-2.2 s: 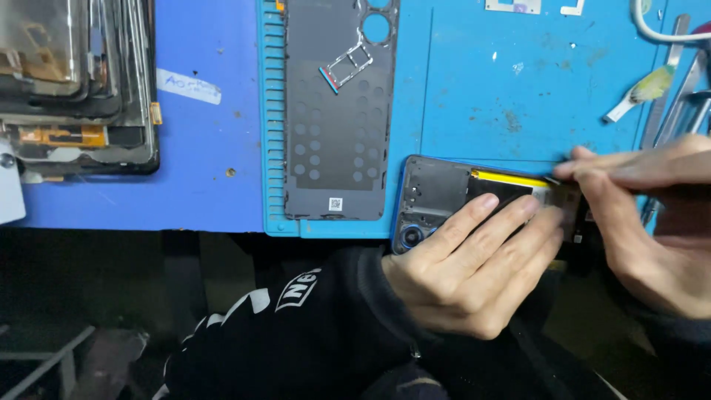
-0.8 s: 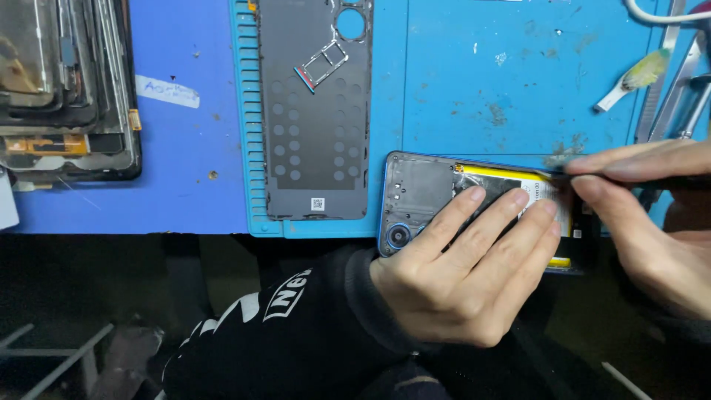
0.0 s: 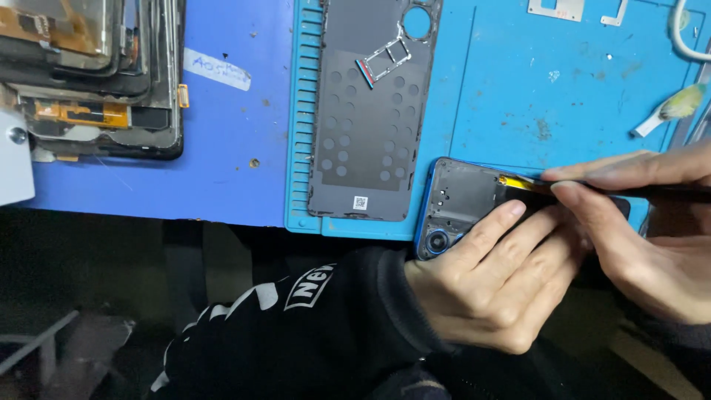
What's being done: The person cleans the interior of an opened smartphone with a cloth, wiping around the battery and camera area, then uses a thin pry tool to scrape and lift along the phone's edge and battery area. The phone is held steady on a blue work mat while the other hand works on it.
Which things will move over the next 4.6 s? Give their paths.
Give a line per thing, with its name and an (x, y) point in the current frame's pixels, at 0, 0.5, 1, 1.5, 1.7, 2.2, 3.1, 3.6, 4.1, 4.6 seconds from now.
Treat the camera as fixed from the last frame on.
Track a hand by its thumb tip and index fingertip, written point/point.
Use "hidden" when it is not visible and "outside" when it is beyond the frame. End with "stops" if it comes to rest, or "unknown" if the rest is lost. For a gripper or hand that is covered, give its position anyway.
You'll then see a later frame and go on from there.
thin black pry tool: (617, 189) (622, 198) (603, 187) (601, 196) (605, 194) (606, 197) (596, 190) (615, 201) (604, 195) (614, 203)
left hand: (548, 283)/(567, 233) (549, 280)/(569, 230) (552, 285)/(561, 239) (542, 288)/(552, 241) (543, 285)/(558, 234) stops
right hand: (573, 190)/(584, 175) (585, 188)/(608, 178) (558, 180)/(575, 172) (550, 185)/(579, 171) (558, 190)/(583, 176) (559, 186)/(581, 175) (547, 180)/(566, 164) (574, 194)/(597, 177) (556, 181)/(559, 175) (557, 193)/(572, 178)

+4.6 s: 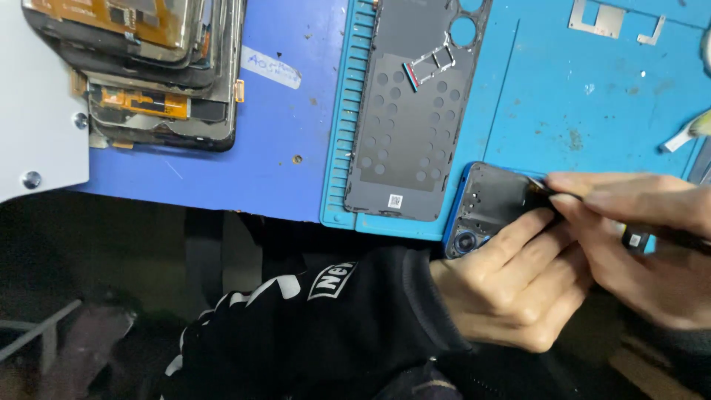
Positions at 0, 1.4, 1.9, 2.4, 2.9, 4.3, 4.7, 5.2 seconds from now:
thin black pry tool: (624, 217) (618, 210) (622, 209) (600, 197) (595, 207) (585, 197) stops
left hand: (558, 291)/(576, 246) (559, 291)/(574, 247) (562, 291)/(572, 247) (558, 291)/(568, 249) (554, 293)/(570, 248) (548, 296)/(556, 257) stops
right hand: (570, 205)/(586, 191) (586, 195)/(605, 190) (583, 200)/(592, 189) (559, 188)/(569, 176) (548, 194)/(572, 177) (535, 180)/(552, 165) (549, 185)/(539, 180) (540, 187)/(539, 183)

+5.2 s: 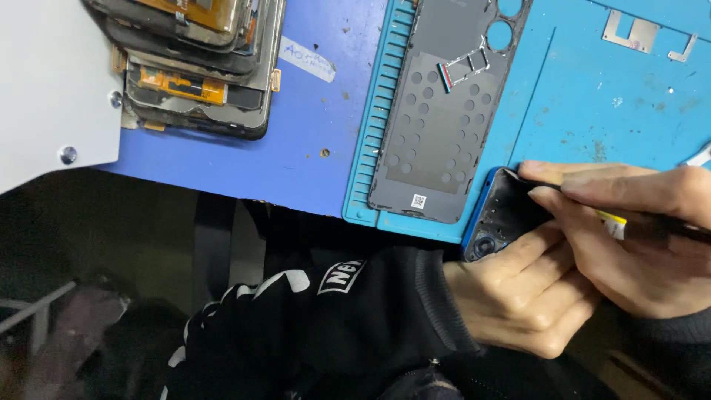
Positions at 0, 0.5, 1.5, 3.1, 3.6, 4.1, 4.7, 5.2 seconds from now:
opened blue smartphone: (567, 243) (563, 240) (563, 243) (560, 247) (591, 261) (611, 305) (585, 297) (573, 297)
thin black pry tool: (611, 208) (623, 214) (656, 238) hidden outside outside outside outside
left hand: (569, 303)/(583, 263) (571, 301)/(585, 259) (585, 298)/(600, 261) (574, 300)/(609, 264) (627, 306)/(644, 282) (589, 357)/(603, 361) (574, 341)/(604, 338) (584, 348)/(574, 334)
right hand: (565, 195)/(564, 190) (576, 194)/(587, 193) (614, 227)/(628, 212) (654, 243)/(637, 231) outside outside (663, 233)/(709, 239) (659, 228)/(706, 232)

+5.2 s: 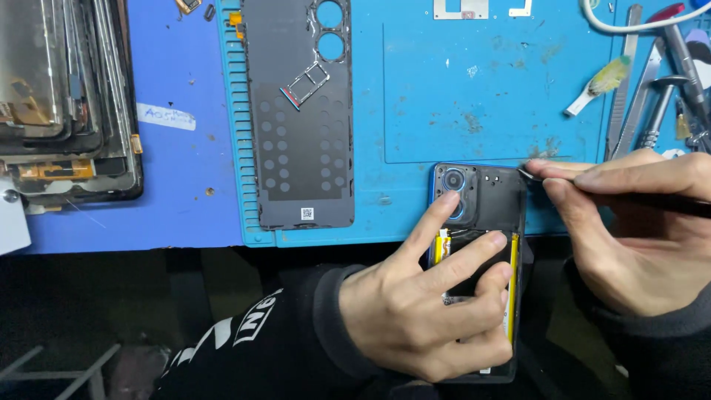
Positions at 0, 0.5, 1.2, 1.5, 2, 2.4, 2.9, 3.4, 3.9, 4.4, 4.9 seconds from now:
opened blue smartphone: (477, 273) (470, 268) (465, 267) (464, 266) (467, 264) (464, 268) (465, 266) (463, 269) (463, 271) (462, 272) (471, 270)
thin black pry tool: (622, 194) (602, 188) (582, 191) (573, 186) (565, 184) (547, 179) (546, 186) (539, 195) (536, 189) (539, 186) (581, 200)
left hand: (493, 322)/(479, 311) (479, 315)/(471, 309) (477, 317)/(466, 310) (473, 315)/(463, 310) (471, 316)/(464, 310) (471, 315)/(462, 315) (471, 316)/(463, 316) (470, 318)/(459, 316) (479, 324)/(455, 321) (472, 318)/(463, 316) (480, 312)/(473, 312)
right hand: (562, 183)/(600, 177) (548, 168)/(581, 173) (520, 181)/(558, 172) (509, 181)/(547, 169) (498, 179)/(536, 172) (487, 172)/(513, 163) (487, 180)/(512, 165) (478, 182)/(497, 176) (486, 177)/(488, 176) (494, 170)/(518, 163) (519, 177)/(545, 176)

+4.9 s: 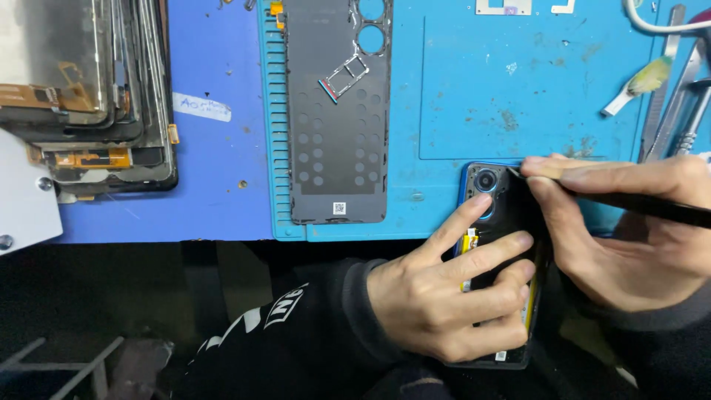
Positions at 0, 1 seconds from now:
opened blue smartphone: (495, 267) (551, 272)
thin black pry tool: (613, 199) (694, 200)
left hand: (505, 309)/(498, 309) (606, 343)/(582, 321)
right hand: (548, 174)/(577, 174) (581, 189)/(618, 181)

